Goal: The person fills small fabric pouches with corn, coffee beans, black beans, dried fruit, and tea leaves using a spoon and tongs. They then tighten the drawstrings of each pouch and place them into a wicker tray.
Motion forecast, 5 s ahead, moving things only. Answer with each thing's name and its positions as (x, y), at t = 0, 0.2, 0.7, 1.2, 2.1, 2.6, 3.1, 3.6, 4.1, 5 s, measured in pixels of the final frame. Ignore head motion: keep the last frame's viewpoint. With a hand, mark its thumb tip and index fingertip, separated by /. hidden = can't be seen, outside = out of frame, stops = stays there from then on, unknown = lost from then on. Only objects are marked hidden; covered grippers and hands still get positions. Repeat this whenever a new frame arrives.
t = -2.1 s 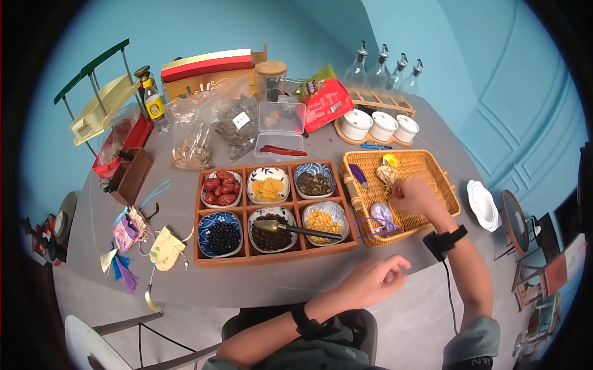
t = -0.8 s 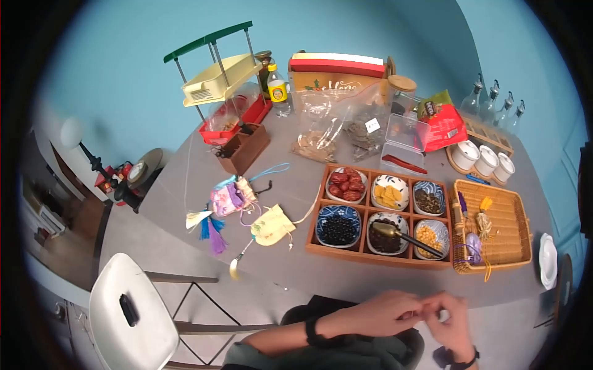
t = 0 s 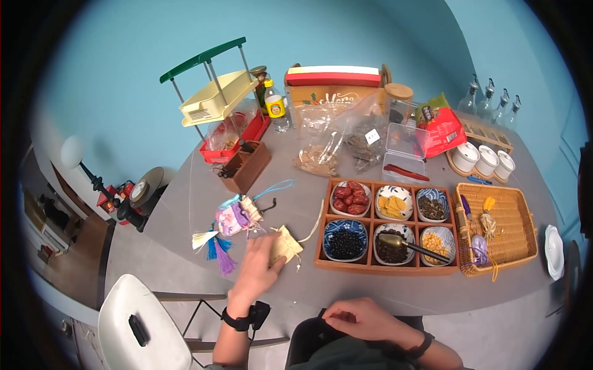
pale yellow drawstring pouch: (284, 246) (277, 259) (305, 322) (352, 329) (376, 366) (370, 347) (347, 322) (347, 318) (342, 305) (336, 298)
gold spoon with black handle: (412, 246) (412, 246) (412, 246) (412, 246) (412, 246) (412, 246) (412, 246) (412, 246) (412, 246) (425, 240)
left hand: (283, 260)/(277, 235) (273, 267)/(266, 242) (292, 321)/(287, 313) (344, 341)/(338, 319) outside outside/(393, 350) (367, 329)/(363, 293) (362, 325)/(365, 294) (356, 311)/(357, 285) (346, 305)/(343, 279)
right hand: (329, 321)/(327, 317) (331, 323)/(327, 318) (346, 324)/(343, 308) (374, 321)/(365, 310) (388, 345)/(384, 333) (400, 343)/(386, 327) (408, 339)/(400, 329) (373, 336)/(357, 323) (374, 328)/(359, 310) (443, 251)/(444, 245)

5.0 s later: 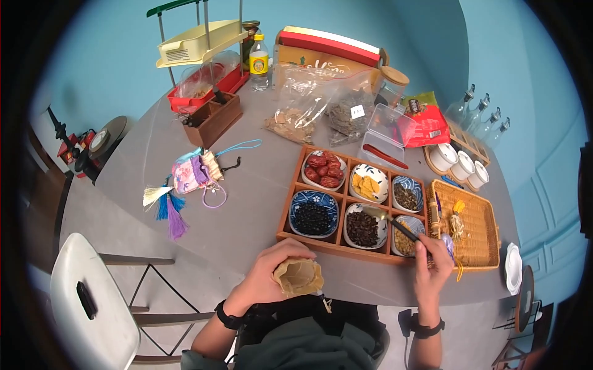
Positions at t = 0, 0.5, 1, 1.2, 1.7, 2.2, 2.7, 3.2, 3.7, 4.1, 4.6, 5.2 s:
gold spoon with black handle: (400, 228) (349, 213) (340, 216) (339, 217) (346, 222) (343, 221) (347, 225) (342, 226) (345, 224) (354, 234) (353, 282) (358, 290)
right hand: (420, 242)/(421, 236) (372, 230)/(374, 221) (356, 225)/(357, 214) (361, 228)/(361, 218) (363, 235)/(366, 228) (363, 228)/(366, 222) (366, 241)/(367, 229) (364, 229)/(361, 225) (376, 227)/(370, 224) (397, 237)/(389, 234) (398, 282)/(395, 276) (381, 321)/(387, 314)

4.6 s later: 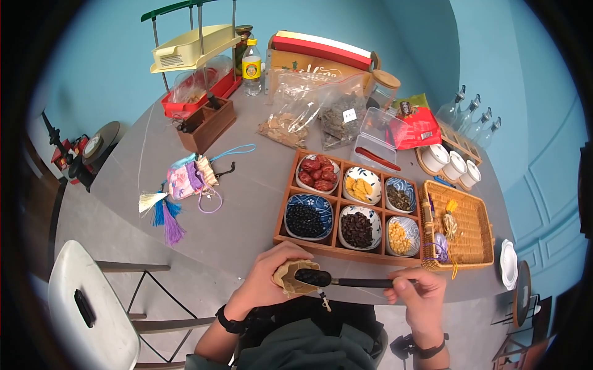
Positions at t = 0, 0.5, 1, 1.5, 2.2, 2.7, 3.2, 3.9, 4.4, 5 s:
gold spoon with black handle: (350, 282) (355, 289) (341, 227) (335, 229) (345, 228) (351, 284) (358, 290) (340, 228) (337, 228) (341, 225)
right hand: (394, 281)/(390, 275) (379, 319)/(385, 311) (356, 249)/(356, 237) (356, 234)/(354, 228) (381, 231)/(376, 229) (398, 283)/(396, 275) (376, 326)/(379, 320) (361, 246)/(362, 234) (360, 228)/(357, 224) (372, 227)/(365, 223)

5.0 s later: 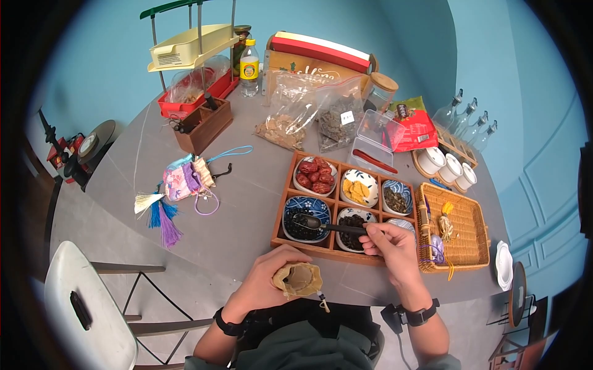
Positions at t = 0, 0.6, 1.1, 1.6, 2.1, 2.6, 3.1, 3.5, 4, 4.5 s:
gold spoon with black handle: (339, 228) (358, 250) (338, 284) (348, 230) (339, 228) (334, 228) (350, 244) (339, 281) (365, 232) (341, 229)
right hand: (369, 230)/(363, 226) (405, 250)/(398, 246) (372, 308)/(373, 299) (371, 257)/(372, 243) (361, 238)/(361, 229) (367, 228)/(360, 225) (395, 245)/(390, 240) (377, 302)/(376, 294) (390, 258)/(395, 248) (365, 251)/(368, 242)

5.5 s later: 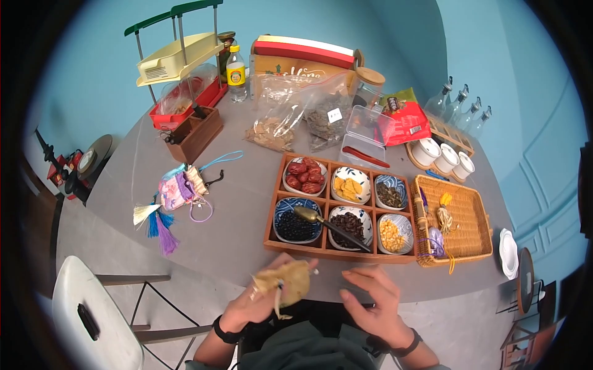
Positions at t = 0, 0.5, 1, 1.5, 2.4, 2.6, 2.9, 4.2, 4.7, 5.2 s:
pale yellow drawstring pouch: (285, 282) (326, 304) (349, 306) (367, 303) (341, 326) (362, 345) (359, 335) (455, 310) (504, 257) (461, 231)
left hand: (295, 287)/(307, 268) (317, 299)/(319, 288) (326, 297)/(318, 302) (306, 285)/(301, 308) (294, 304)/(308, 321) (352, 338)/(346, 344) (374, 351)/(357, 357) (388, 341)/(381, 341) (448, 310)/(453, 301) (460, 282)/(454, 278)
right hand: (343, 292)/(346, 273) (338, 298)/(343, 294) (366, 298)/(374, 304) (425, 289)/(408, 314) (362, 324)/(343, 313) (364, 324)/(343, 299) (357, 330)/(343, 303) (468, 300)/(481, 275) (510, 233)/(514, 219) (447, 212)/(447, 200)

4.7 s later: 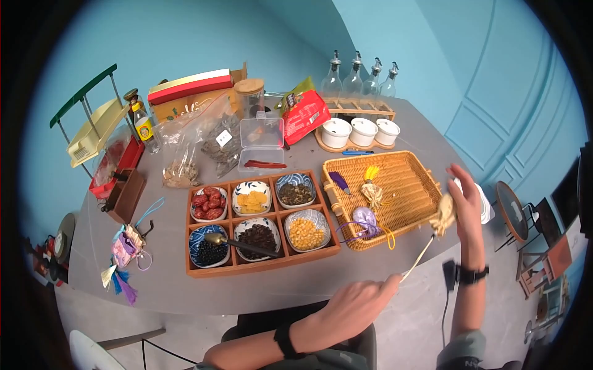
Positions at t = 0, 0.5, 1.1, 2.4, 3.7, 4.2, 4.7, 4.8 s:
pale yellow drawstring pouch: (444, 215) (389, 202) (388, 205) (387, 198) stops
purple pouch with purple tassel: (124, 250) (124, 250) (124, 250) (124, 250) (125, 246) (126, 251) (206, 302) (218, 301)
left hand: (387, 293)/(389, 282) (400, 256)/(392, 254) (404, 258)/(403, 245) (273, 331)/(274, 324) (135, 268)/(125, 253) (127, 266)/(114, 243) (215, 308)/(182, 283) (232, 306)/(200, 280)
right hand: (449, 184)/(449, 167) (373, 185)/(373, 173) (378, 193)/(380, 178) (257, 318)/(250, 311) (236, 313)/(232, 309) (237, 314)/(232, 310) (238, 319)/(233, 310) (242, 321)/(239, 308)

